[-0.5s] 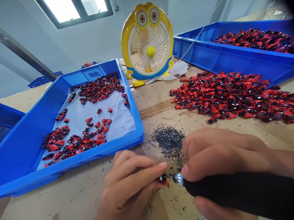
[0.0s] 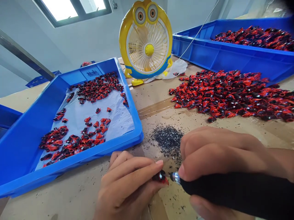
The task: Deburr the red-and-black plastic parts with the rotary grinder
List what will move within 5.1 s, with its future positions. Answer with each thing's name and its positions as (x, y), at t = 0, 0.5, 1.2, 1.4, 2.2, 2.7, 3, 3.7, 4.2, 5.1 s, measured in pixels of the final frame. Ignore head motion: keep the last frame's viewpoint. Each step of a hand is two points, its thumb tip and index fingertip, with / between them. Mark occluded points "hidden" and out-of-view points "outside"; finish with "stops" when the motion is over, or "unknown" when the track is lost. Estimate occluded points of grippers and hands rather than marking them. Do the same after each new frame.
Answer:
black rotary grinder: (232, 190) (228, 186) (227, 184) (226, 183) (228, 185) hidden (233, 185) (230, 186) (228, 188) (228, 195)
small red-and-black plastic part: (162, 177) (161, 178) (161, 177) (162, 180) (163, 180) (156, 179) (157, 177) (156, 175) (157, 174) (159, 177)
left hand: (157, 175)/(163, 164) (158, 178)/(162, 169) (158, 175)/(160, 166) (159, 177)/(160, 168) (159, 178)/(165, 170) (145, 170)/(155, 169) (144, 169)/(155, 170) (148, 166)/(155, 166) (147, 167)/(156, 168) (147, 170)/(157, 174)
right hand: (178, 200)/(187, 183) (191, 186)/(187, 178) (183, 187)/(186, 177) (190, 189)/(183, 174) (171, 198)/(177, 177) (187, 187)/(202, 173) unknown

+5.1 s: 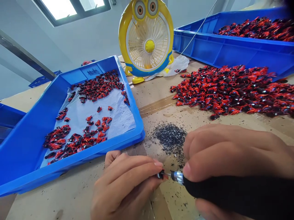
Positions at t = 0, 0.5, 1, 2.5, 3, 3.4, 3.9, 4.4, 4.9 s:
black rotary grinder: (234, 193) (231, 191) hidden (232, 169) (231, 142) (232, 156) (235, 146) hidden (239, 166)
small red-and-black plastic part: (161, 175) (155, 169) (154, 169) (147, 164) (138, 169) (147, 175) (140, 170) (149, 165) (156, 166)
left hand: (149, 168)/(159, 171) (146, 162)/(156, 164) (145, 160)/(152, 163) (149, 164)/(148, 157) (142, 162)/(135, 164) (151, 166)/(142, 171) (144, 166)/(138, 163) (143, 161)/(147, 156) (150, 163)/(156, 158)
right hand: outside/(190, 186) (185, 196)/(190, 182) unknown

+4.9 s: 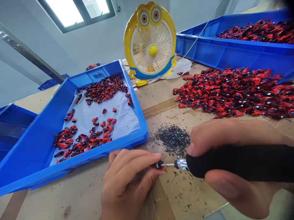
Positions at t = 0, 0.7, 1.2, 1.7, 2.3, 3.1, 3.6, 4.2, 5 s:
black rotary grinder: (237, 163) (236, 163) (232, 166) (233, 163) (224, 162) (246, 181) (239, 180) (230, 179) (230, 165)
small red-and-black plastic part: (160, 166) (164, 167) (165, 168) (164, 169) (165, 172) (157, 170) (159, 171) (163, 170) (162, 168)
left hand: (154, 163)/(159, 158) (157, 166)/(164, 160) (161, 166)/(165, 159) (157, 166)/(163, 162) (160, 169)/(165, 165) (154, 164)/(156, 161) (149, 164)/(159, 165) (158, 166)/(163, 166) (159, 165)/(161, 161)
right hand: (201, 173)/(189, 154) (178, 155)/(184, 159) (169, 178)/(184, 163) (176, 163)/(181, 159) (194, 163)/(189, 163) (226, 211)/(227, 185) unknown

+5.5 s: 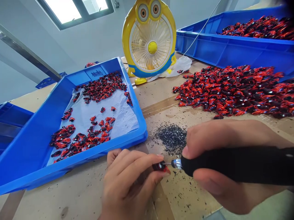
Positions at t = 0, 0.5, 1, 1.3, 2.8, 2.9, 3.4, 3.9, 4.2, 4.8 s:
black rotary grinder: (233, 164) (236, 172) hidden hidden (236, 172) (236, 171) (229, 170) (222, 168) (225, 166) (223, 159)
small red-and-black plastic part: (161, 167) (165, 169) (160, 165) (157, 165) (156, 163) (156, 164) (158, 164) stops
left hand: (156, 163)/(161, 160) (161, 166)/(165, 161) (154, 162)/(160, 159) (154, 161)/(156, 158) (150, 159)/(153, 162) (149, 159)/(154, 161) (151, 159)/(157, 162) (153, 160)/(157, 162) (152, 161)/(157, 162) (152, 163)/(157, 161)
right hand: (182, 165)/(189, 159) (181, 164)/(188, 162) (203, 163)/(197, 165) (200, 153)/(201, 164) unknown

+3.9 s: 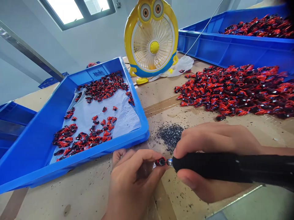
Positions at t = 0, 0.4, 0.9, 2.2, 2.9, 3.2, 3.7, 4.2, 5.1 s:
black rotary grinder: (226, 167) (229, 165) (226, 158) (236, 152) (232, 161) (230, 164) (223, 161) (221, 159) (238, 160)
right hand: (173, 166)/(180, 157) (175, 164)/(183, 155) (171, 165)/(179, 156) (189, 153)/(194, 152) unknown

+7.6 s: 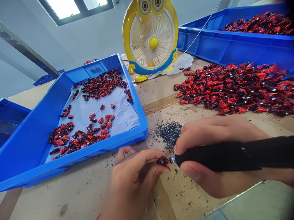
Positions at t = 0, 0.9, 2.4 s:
small red-and-black plastic part: (163, 161) (158, 164) (139, 152)
left hand: (155, 159)/(163, 157) (159, 161)/(160, 161) (146, 148)/(131, 156)

